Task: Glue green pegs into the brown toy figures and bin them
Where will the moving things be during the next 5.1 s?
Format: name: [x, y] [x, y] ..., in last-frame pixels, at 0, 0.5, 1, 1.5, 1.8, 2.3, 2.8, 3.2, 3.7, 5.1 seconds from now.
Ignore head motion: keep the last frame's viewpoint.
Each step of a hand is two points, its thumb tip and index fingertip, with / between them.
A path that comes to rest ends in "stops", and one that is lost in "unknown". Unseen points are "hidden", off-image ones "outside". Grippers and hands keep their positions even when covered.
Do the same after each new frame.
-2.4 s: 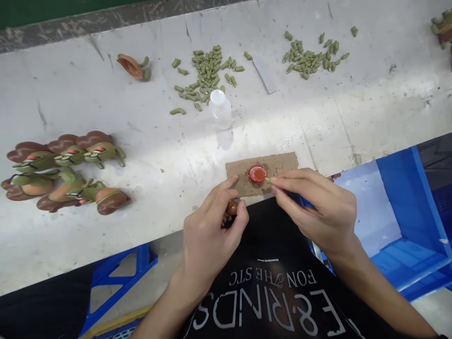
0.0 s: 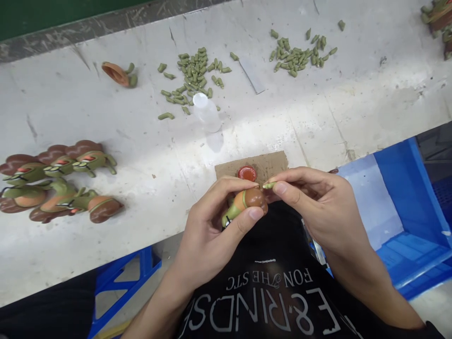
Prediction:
brown and green toy figure: [245, 205] [248, 208] [252, 222] [251, 228] [214, 199] [205, 207] [216, 197] [220, 201] [219, 201] [227, 195]
small green peg: [268, 186] [266, 192] [273, 205] [275, 214] [226, 174] [225, 180] [228, 169] [226, 173] [226, 176] [235, 179]
small green peg: hidden hidden hidden hidden hidden hidden [258, 201] [261, 203] [254, 196] [256, 180]
left hand: [262, 205]/[260, 192] [264, 210]/[266, 195] [270, 227]/[280, 202] [267, 236]/[269, 206] [201, 178]/[241, 190] [189, 186]/[230, 204] [259, 202]/[243, 190] [256, 197]/[238, 194] [245, 193]/[227, 189] [223, 195]/[229, 182]
right hand: [268, 184]/[269, 185] [269, 189]/[265, 193] [277, 201]/[271, 209] [277, 222]/[271, 216] [314, 105]/[309, 91] [292, 83]/[283, 84] [264, 204]/[270, 213] [260, 205]/[262, 202] [257, 196]/[253, 196] [256, 178]/[259, 180]

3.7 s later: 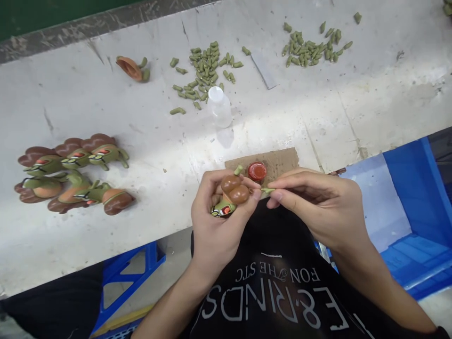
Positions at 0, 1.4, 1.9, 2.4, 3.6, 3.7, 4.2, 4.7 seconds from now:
brown and green toy figure: [231, 195] [236, 190] [235, 190] [230, 197] [258, 197] [258, 198] [261, 209] [297, 221]
small green peg: [238, 170] [245, 174] [243, 173] [238, 180] [266, 179] [266, 180] [278, 197] [303, 196]
small green peg: [267, 190] [267, 175] [269, 174] [281, 172] [284, 187] [282, 188] [301, 199] [319, 210]
left hand: [257, 188]/[240, 183] [232, 190]/[239, 177] [235, 186]/[239, 177] [236, 189]/[233, 179] [279, 208]/[273, 189] [279, 209]/[273, 190] [275, 219]/[281, 202] [314, 227]/[317, 211]
right hand: [270, 190]/[267, 190] [268, 173]/[270, 175] [269, 174]/[271, 175] [280, 171]/[282, 173] [283, 187]/[287, 185] [281, 188]/[285, 188] [291, 196]/[279, 203] [334, 218]/[335, 194]

